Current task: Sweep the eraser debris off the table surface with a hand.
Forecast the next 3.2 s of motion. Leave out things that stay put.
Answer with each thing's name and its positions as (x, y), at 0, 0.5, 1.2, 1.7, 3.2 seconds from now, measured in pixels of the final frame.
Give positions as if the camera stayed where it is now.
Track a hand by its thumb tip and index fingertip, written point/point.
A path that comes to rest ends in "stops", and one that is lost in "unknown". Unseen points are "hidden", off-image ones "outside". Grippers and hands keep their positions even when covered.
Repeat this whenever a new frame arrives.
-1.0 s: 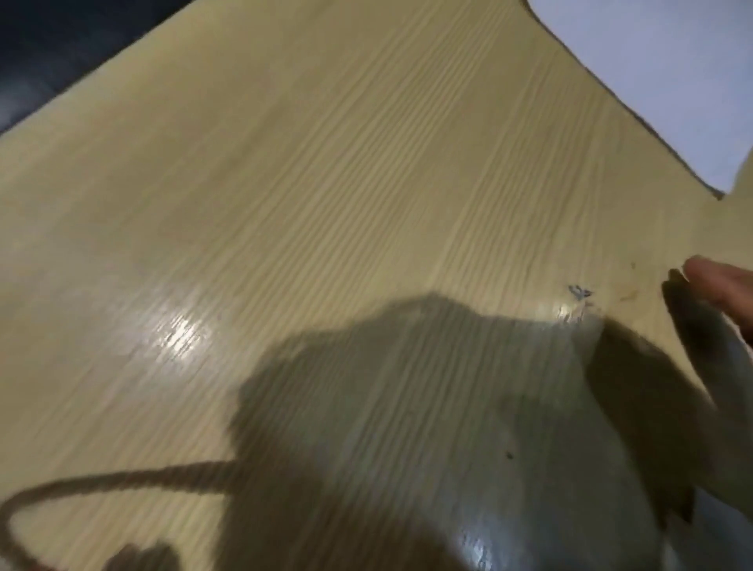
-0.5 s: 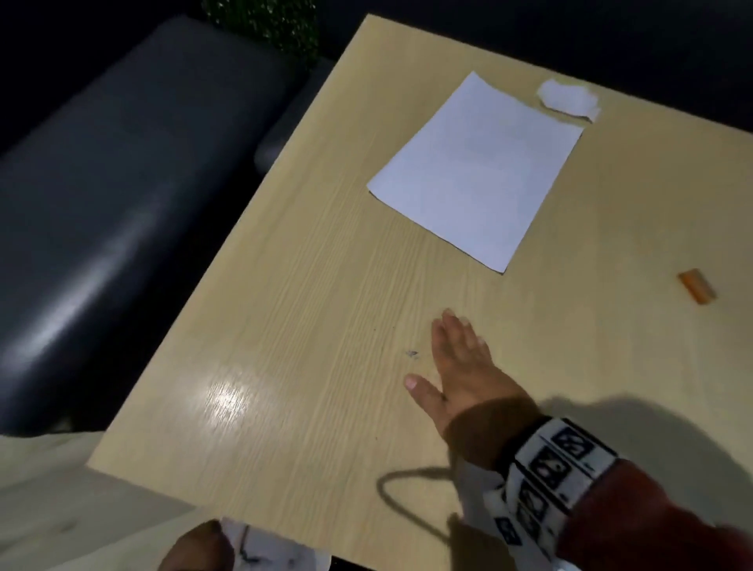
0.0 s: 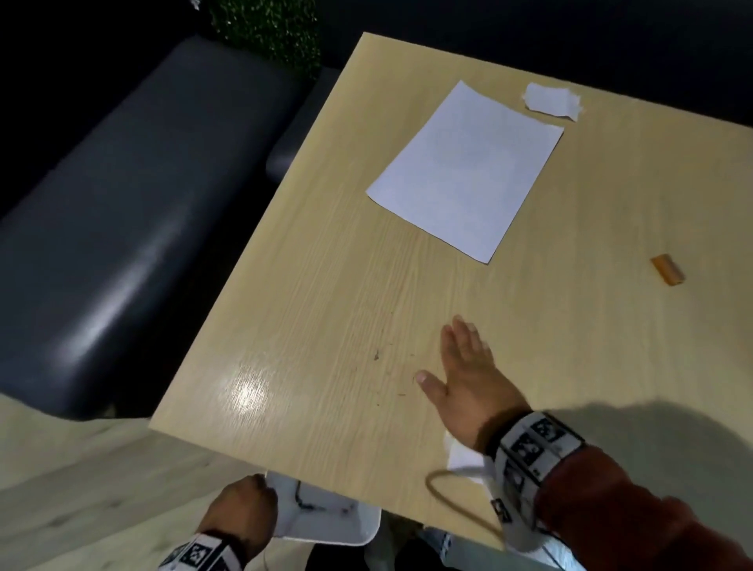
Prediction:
small white plastic bin: (324, 513) (324, 518) (309, 520) (332, 518) (322, 523)
left hand: (254, 513)/(249, 528) (268, 500)/(257, 491) outside/(235, 552) (261, 500)/(264, 495) outside/(234, 550)
right hand: (421, 368)/(448, 327) (400, 382)/(427, 333) (329, 555)/(341, 516) (339, 415)/(360, 352) (308, 466)/(324, 379)

